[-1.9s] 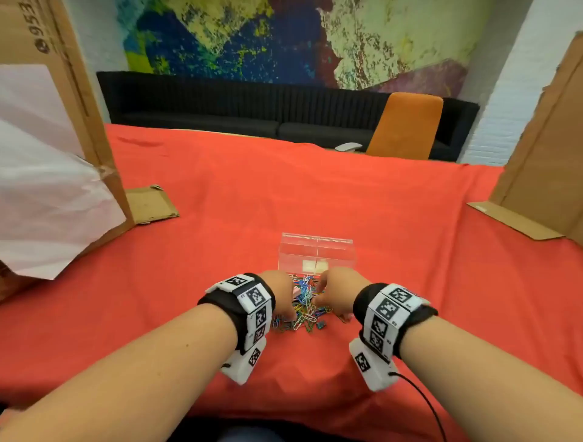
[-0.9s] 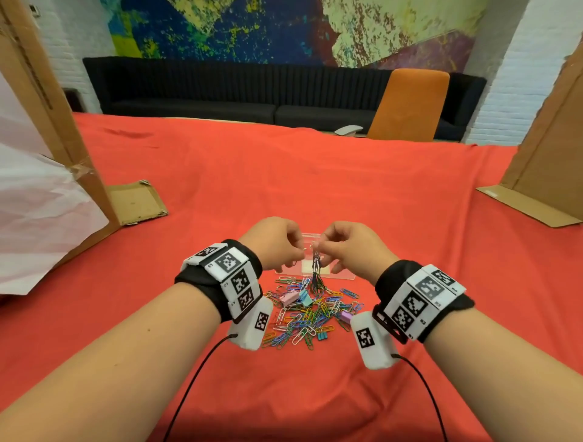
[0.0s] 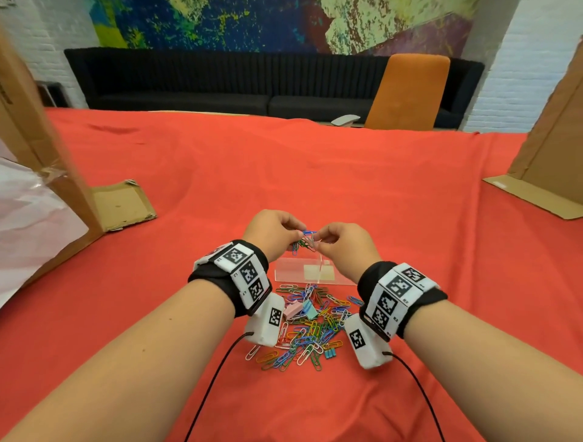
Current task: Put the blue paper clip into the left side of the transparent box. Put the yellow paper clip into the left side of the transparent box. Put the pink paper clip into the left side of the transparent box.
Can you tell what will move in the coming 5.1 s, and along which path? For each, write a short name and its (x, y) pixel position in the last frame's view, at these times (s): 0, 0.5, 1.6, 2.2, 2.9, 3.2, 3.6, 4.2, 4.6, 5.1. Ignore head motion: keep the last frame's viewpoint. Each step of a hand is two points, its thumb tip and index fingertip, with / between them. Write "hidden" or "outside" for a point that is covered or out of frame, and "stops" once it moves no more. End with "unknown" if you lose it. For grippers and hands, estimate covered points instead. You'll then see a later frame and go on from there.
bunch of paper clips with a blue one: (306, 240) (305, 273) (305, 273) hidden hidden hidden hidden hidden hidden hidden
pink paper clip: hidden hidden hidden hidden hidden (323, 276) (304, 244) hidden hidden hidden
left hand: (298, 233)/(303, 231) (302, 261)/(307, 260) (301, 256)/(301, 253) (296, 265)/(290, 266) (272, 310)/(270, 297) (269, 303)/(276, 301) (294, 239)/(301, 236) (276, 315)/(286, 300) (274, 322)/(286, 303) (278, 282)/(285, 263)
right hand: (310, 243)/(311, 241) (323, 263)/(317, 260) (318, 242)/(317, 245) (309, 256)/(305, 258) (324, 302)/(323, 295) (324, 275)/(324, 276) (303, 243)/(304, 243) (329, 299)/(324, 294) (334, 316)/(333, 302) (327, 271)/(324, 268)

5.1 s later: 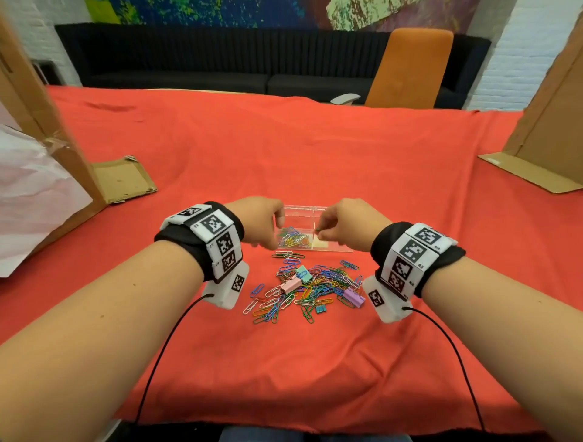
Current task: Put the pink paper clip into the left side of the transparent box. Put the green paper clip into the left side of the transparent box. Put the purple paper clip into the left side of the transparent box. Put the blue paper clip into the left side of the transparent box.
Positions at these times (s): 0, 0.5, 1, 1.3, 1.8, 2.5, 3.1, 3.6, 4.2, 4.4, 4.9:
purple paper clip: hidden hidden hidden hidden hidden hidden hidden (309, 242) (293, 214) hidden hidden
left hand: (274, 245)/(280, 228) (286, 225)/(290, 218) (283, 268)/(290, 254) (283, 268)/(286, 263) (277, 250)/(287, 248) (294, 234)/(294, 232) (286, 266)/(286, 268) (284, 252)/(293, 248) (287, 214)/(290, 206) (290, 229)/(288, 227) (288, 272)/(283, 263)
right hand: (320, 235)/(318, 234) (304, 219)/(300, 213) (339, 267)/(352, 265) (326, 268)/(326, 267) (319, 233)/(314, 234) (311, 219)/(302, 218) (311, 275)/(312, 268) (317, 241)/(314, 240) (300, 214)/(297, 211) (310, 220)/(304, 219) (315, 284)/(314, 271)

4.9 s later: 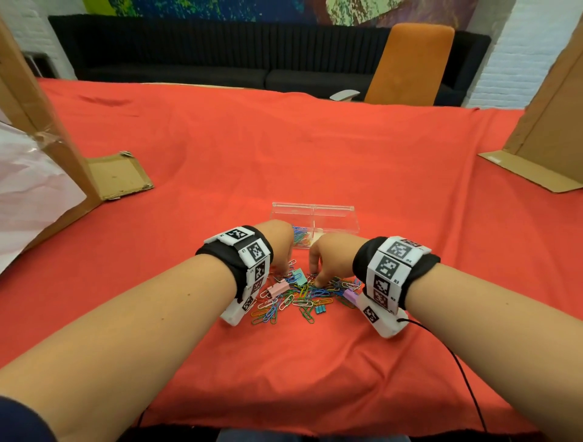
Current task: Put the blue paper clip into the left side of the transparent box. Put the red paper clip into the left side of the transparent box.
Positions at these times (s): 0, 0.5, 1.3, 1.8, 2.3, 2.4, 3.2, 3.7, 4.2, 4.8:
tangle of blue and red paper clips: hidden hidden hidden hidden hidden (313, 282) (305, 211) (295, 232) hidden hidden
left hand: (288, 271)/(282, 262) (283, 267)/(280, 262) (285, 217)/(283, 212) (283, 269)/(283, 262) (281, 278)/(282, 278) (282, 276)/(280, 276) (284, 210)/(285, 210) (281, 227)/(279, 223) (259, 310)/(260, 290) (251, 260)/(259, 257)
right hand: (315, 284)/(314, 271) (322, 261)/(317, 259) (293, 212)/(293, 206) (321, 275)/(338, 268) (317, 284)/(314, 276) (322, 282)/(316, 276) (305, 211)/(304, 208) (302, 214)/(295, 212) (318, 302)/(314, 282) (317, 266)/(319, 265)

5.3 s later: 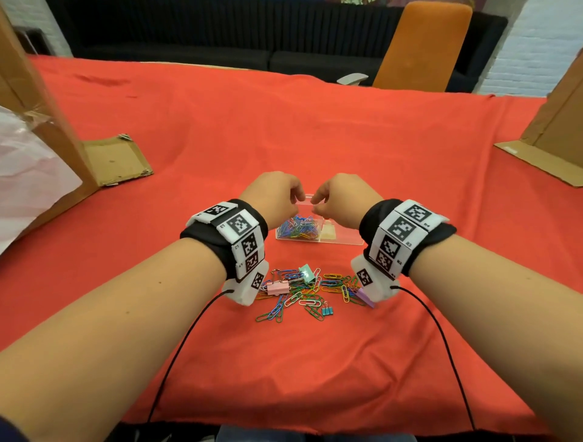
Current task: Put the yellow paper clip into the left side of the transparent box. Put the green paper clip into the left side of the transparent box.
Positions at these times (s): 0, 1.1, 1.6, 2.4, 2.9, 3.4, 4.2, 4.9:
small bunch of colored paper clips: hidden (330, 270) (322, 223) hidden hidden hidden hidden hidden
yellow paper clip: hidden hidden (346, 294) (346, 294) (334, 268) (322, 242) (307, 221) hidden
silver paper clip: (362, 269) (362, 269) (362, 269) (362, 269) (362, 269) (362, 269) (362, 269) (347, 274)
left hand: (293, 206)/(302, 202) (314, 286)/(315, 278) (303, 230)/(306, 229) (317, 264)/(314, 253) (328, 293)/(320, 279) (311, 242)/(313, 238) (302, 220)/(301, 210) (305, 271)/(323, 265)
right hand: (314, 207)/(312, 205) (334, 272)/(338, 265) (326, 227)/(333, 223) (335, 264)/(337, 257) (337, 289)/(335, 279) (334, 247)/(331, 245) (324, 215)/(321, 210) (355, 276)/(343, 266)

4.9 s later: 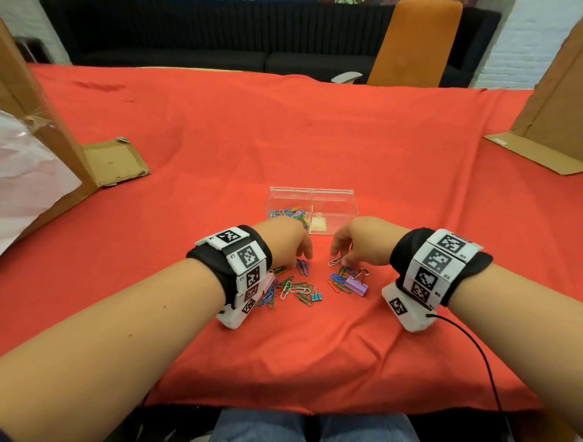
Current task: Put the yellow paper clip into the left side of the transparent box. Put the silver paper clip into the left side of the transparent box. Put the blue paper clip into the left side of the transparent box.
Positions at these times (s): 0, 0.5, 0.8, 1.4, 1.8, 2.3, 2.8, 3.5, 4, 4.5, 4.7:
silver paper clip: (335, 262) (321, 274) (316, 257) hidden hidden hidden hidden hidden hidden hidden hidden
green paper clip: hidden hidden hidden (286, 284) (286, 288) (293, 276) (289, 206) hidden hidden hidden hidden
bunch of blue paper clips: (339, 280) (339, 280) (339, 280) (339, 280) (339, 280) (339, 280) (339, 280) (338, 279) (336, 283) (310, 216) (299, 192)
bunch of green and white paper clips: (301, 290) (301, 290) (301, 290) (301, 290) (301, 290) (301, 290) (301, 290) (301, 290) (305, 290) (288, 212) (289, 194)
left hand: (295, 259)/(313, 254) (298, 268)/(299, 264) (298, 255)/(298, 253) (286, 202)/(287, 201) (296, 283)/(293, 273) (286, 279)/(295, 269) (281, 210)/(290, 203) (296, 279)/(297, 268) (299, 285)/(302, 280) (282, 214)/(283, 212) (283, 194)/(283, 192)
right hand: (343, 263)/(332, 254) (328, 276)/(323, 271) (327, 258)/(321, 257) (303, 202)/(298, 199) (331, 280)/(337, 265) (336, 275)/(331, 273) (301, 199)/(301, 194) (338, 276)/(337, 266) (341, 287)/(340, 281) (310, 217)/(313, 214) (301, 196)/(303, 195)

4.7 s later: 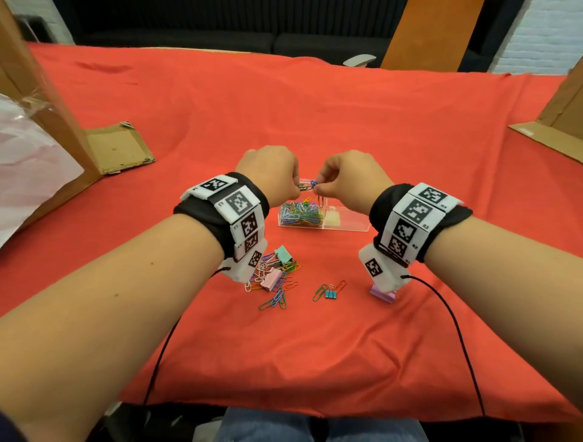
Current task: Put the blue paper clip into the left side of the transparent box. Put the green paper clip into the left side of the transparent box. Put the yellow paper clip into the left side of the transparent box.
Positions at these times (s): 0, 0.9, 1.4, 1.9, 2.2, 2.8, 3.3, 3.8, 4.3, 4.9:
mint green binder clip: (283, 254) (283, 254) (283, 254) (283, 254) (283, 254) (283, 254) (283, 254) (283, 254) (283, 254) (331, 247)
yellow paper clip: (291, 267) hidden hidden hidden (290, 271) (311, 287) (316, 230) (307, 197) hidden hidden
green paper clip: hidden hidden hidden (292, 285) (282, 281) (289, 280) (298, 224) (295, 193) hidden hidden
left hand: (297, 187)/(297, 184) (283, 301)/(295, 285) (288, 289)/(297, 270) (285, 292)/(285, 280) (279, 288)/(275, 272) (281, 281)/(287, 278) (294, 229)/(293, 225) (297, 197)/(293, 191) (253, 262)/(258, 248) (256, 276)/(263, 267)
right hand: (316, 189)/(318, 188) (343, 293)/(336, 282) (326, 272)/(322, 271) (315, 295)/(312, 286) (299, 290)/(289, 264) (313, 297)/(303, 271) (314, 239)/(317, 233) (307, 201)/(314, 192) (289, 258)/(275, 235) (330, 256)/(336, 243)

